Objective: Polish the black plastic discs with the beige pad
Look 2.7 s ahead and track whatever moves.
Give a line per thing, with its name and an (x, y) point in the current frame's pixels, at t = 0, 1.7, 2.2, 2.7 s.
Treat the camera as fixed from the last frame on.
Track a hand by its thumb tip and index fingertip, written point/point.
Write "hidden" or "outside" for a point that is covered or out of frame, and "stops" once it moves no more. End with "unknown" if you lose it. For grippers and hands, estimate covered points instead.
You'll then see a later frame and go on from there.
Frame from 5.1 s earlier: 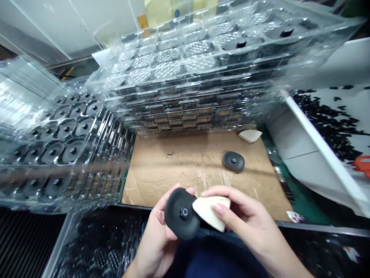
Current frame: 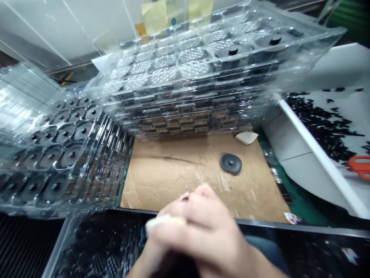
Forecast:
beige wedge-shaped pad: (164, 223) (198, 205) (190, 208) (160, 203)
right hand: (182, 216)/(163, 223) (203, 198)/(193, 193) (194, 205)/(174, 207) (187, 217)/(167, 213)

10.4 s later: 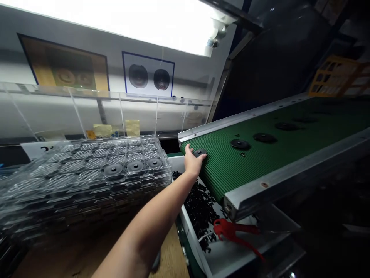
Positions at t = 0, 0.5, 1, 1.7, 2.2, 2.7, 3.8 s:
black oval plastic disc: (199, 154) (204, 175) outside outside outside outside outside
left hand: (200, 149)/(195, 145) (211, 191)/(191, 156) outside unknown

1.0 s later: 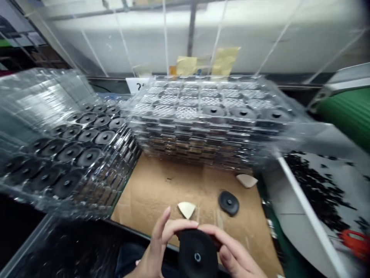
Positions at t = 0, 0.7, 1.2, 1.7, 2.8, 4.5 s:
black oval plastic disc: (198, 255) (166, 247) (164, 234) (161, 229) (159, 219) (190, 253)
beige wedge-shaped pad: (186, 208) (186, 208) (186, 208) (186, 208) (178, 213) (195, 212)
left hand: outside/(164, 208) outside/(152, 205) (153, 270)/(153, 216) (153, 249)/(156, 208) (149, 223)/(157, 205) (181, 252)/(190, 223)
right hand: (218, 245)/(194, 232) (181, 239)/(172, 243) (175, 240)/(167, 255) (167, 242)/(162, 266) (181, 214)/(174, 208) (198, 218)/(187, 212)

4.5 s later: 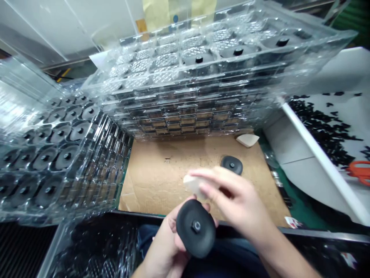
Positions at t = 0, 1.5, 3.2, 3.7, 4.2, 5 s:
black oval plastic disc: (196, 228) (178, 203) (204, 233) (200, 235) (196, 257) (182, 213)
beige wedge-shaped pad: (195, 185) (177, 204) (229, 196) (205, 212) (169, 225) (185, 221)
left hand: (185, 231)/(193, 198) (176, 218)/(175, 186) (192, 236)/(204, 204) (189, 236)/(198, 219) (176, 233)/(187, 208) (184, 225)/(182, 199)
right hand: (200, 190)/(187, 187) (182, 207)/(168, 204) (225, 201)/(213, 191) (206, 213)/(183, 217) (199, 220)/(174, 223) (184, 214)/(168, 215)

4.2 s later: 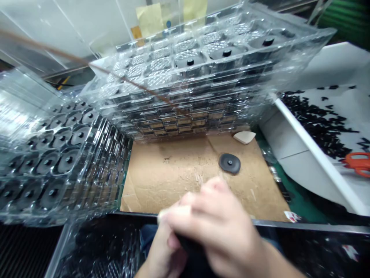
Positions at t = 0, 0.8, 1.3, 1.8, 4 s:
black oval plastic disc: (192, 249) (180, 208) (191, 223) (195, 225) (183, 217)
beige wedge-shaped pad: (164, 217) (181, 215) (190, 198) (194, 192) (230, 233)
left hand: (172, 227)/(184, 204) (180, 220)/(180, 196) (178, 232)/(188, 196) (179, 232)/(197, 208) (169, 224)/(181, 194)
right hand: (192, 212)/(170, 217) (180, 209)/(165, 210) (210, 213)/(191, 206) (203, 194)/(185, 196) (225, 219)/(216, 217)

